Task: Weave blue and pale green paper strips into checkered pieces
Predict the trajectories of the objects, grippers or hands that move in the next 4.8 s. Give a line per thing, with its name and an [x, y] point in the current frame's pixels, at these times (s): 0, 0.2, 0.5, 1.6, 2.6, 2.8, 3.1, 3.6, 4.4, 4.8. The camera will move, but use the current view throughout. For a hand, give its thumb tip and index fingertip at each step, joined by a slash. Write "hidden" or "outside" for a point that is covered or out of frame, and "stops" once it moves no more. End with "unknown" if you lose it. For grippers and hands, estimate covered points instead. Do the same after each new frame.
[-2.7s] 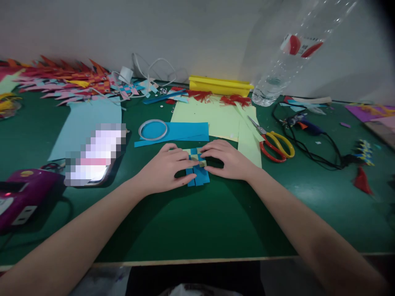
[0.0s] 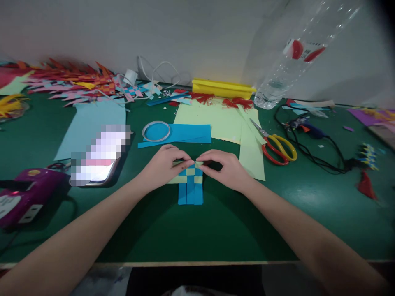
blue and pale green woven paper piece: [190, 178] [190, 179] [190, 179] [196, 176] [197, 175] [198, 165] [201, 148] [202, 147] [198, 147] [198, 148]
left hand: [195, 163]/[191, 165] [196, 164]/[191, 166] [195, 163]/[191, 165] [193, 163]/[193, 161] [194, 162]/[194, 158] [184, 148]/[185, 135] [182, 146]/[176, 129] [193, 155]/[191, 163] [194, 161]/[194, 139] [192, 161]/[195, 139]
right hand: [202, 168]/[196, 163] [201, 167]/[196, 164] [202, 166]/[198, 163] [206, 163]/[202, 160] [206, 160]/[203, 159] [210, 154]/[209, 152] [221, 141]/[220, 138] [222, 140]/[222, 138] [219, 146]/[217, 144] [220, 151]/[217, 148]

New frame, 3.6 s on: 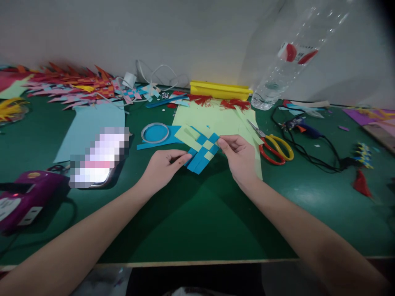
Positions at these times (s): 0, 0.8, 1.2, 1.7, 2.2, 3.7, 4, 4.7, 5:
blue and pale green woven paper piece: [200, 148] [195, 148] [195, 149] [195, 150] [200, 147] [197, 163] stops
left hand: [191, 156]/[189, 164] [192, 161]/[192, 140] [190, 161]/[192, 140] [188, 161]/[195, 146] [182, 159]/[188, 143] [193, 176]/[192, 159] stops
right hand: [220, 141]/[219, 139] [216, 147]/[214, 145] [217, 151]/[214, 149] [217, 151]/[214, 149] [220, 144]/[218, 140] [213, 176]/[206, 155] [211, 176]/[206, 157] [208, 169]/[203, 153] [203, 176]/[199, 163]

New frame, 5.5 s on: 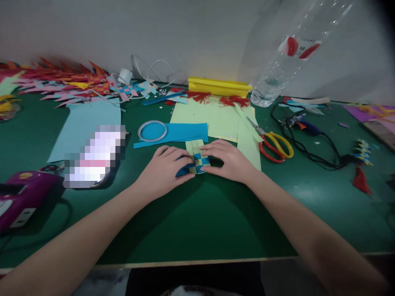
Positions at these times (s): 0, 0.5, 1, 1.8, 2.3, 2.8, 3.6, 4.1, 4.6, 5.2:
left hand: [193, 174]/[194, 164] [194, 175]/[195, 162] [196, 176]/[191, 148] [193, 171]/[191, 153] [176, 161]/[183, 162] [172, 159]/[179, 165] [193, 175]/[190, 155] [192, 174]/[190, 155] [192, 175]/[190, 157] [194, 177]/[199, 160]
right hand: [204, 170]/[201, 157] [209, 157]/[206, 154] [213, 151]/[211, 154] [207, 160]/[203, 154] [200, 181]/[188, 163] [200, 182]/[187, 165] [210, 176]/[205, 154] [208, 175]/[204, 154] [208, 175]/[205, 155] [205, 173]/[195, 150]

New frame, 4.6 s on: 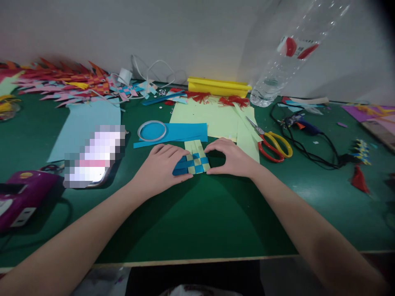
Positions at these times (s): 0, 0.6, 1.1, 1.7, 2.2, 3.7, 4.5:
left hand: [192, 175]/[189, 157] [194, 177]/[198, 160] [193, 180]/[200, 161] [193, 179]/[200, 162] [194, 181]/[202, 166] [191, 176]/[186, 178] [190, 177]/[187, 159]
right hand: [207, 174]/[204, 154] [204, 172]/[195, 150] [204, 174]/[195, 151] unknown

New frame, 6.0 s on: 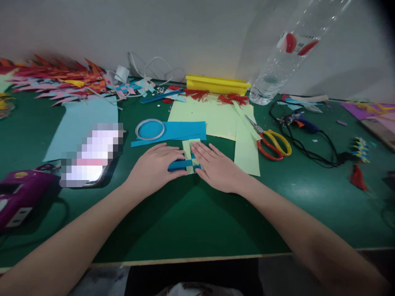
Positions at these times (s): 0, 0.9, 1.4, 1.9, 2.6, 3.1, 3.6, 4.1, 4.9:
left hand: [188, 173]/[185, 159] [189, 172]/[190, 172] [188, 172]/[188, 173] [182, 164]/[180, 165] [179, 160]/[175, 159] [186, 177]/[191, 162] [187, 176]/[190, 166] [186, 172]/[190, 168] [186, 167]/[189, 165]

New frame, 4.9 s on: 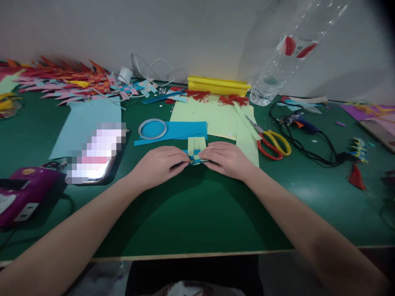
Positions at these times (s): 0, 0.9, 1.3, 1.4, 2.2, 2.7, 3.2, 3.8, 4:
blue and pale green woven paper piece: [196, 154] [197, 163] [196, 163] [196, 163] [197, 166] stops
thin roll of tape: [152, 129] [152, 129] [152, 129] [152, 129] [153, 129] [163, 128] [179, 139] [185, 147] [186, 148]
left hand: [188, 165]/[191, 163] [184, 155]/[187, 146] [188, 165]/[194, 157] [188, 166]/[194, 158] [163, 139]/[162, 128] [164, 139]/[165, 141] [184, 154]/[186, 154] [192, 163]/[190, 161] [193, 164]/[190, 163]
right hand: [206, 164]/[199, 159] [207, 152]/[203, 139] [204, 161]/[198, 156] [202, 165]/[197, 159] [204, 163]/[198, 162] [196, 170]/[186, 167] [196, 165]/[190, 157] [200, 162]/[194, 159] [201, 162]/[195, 162]

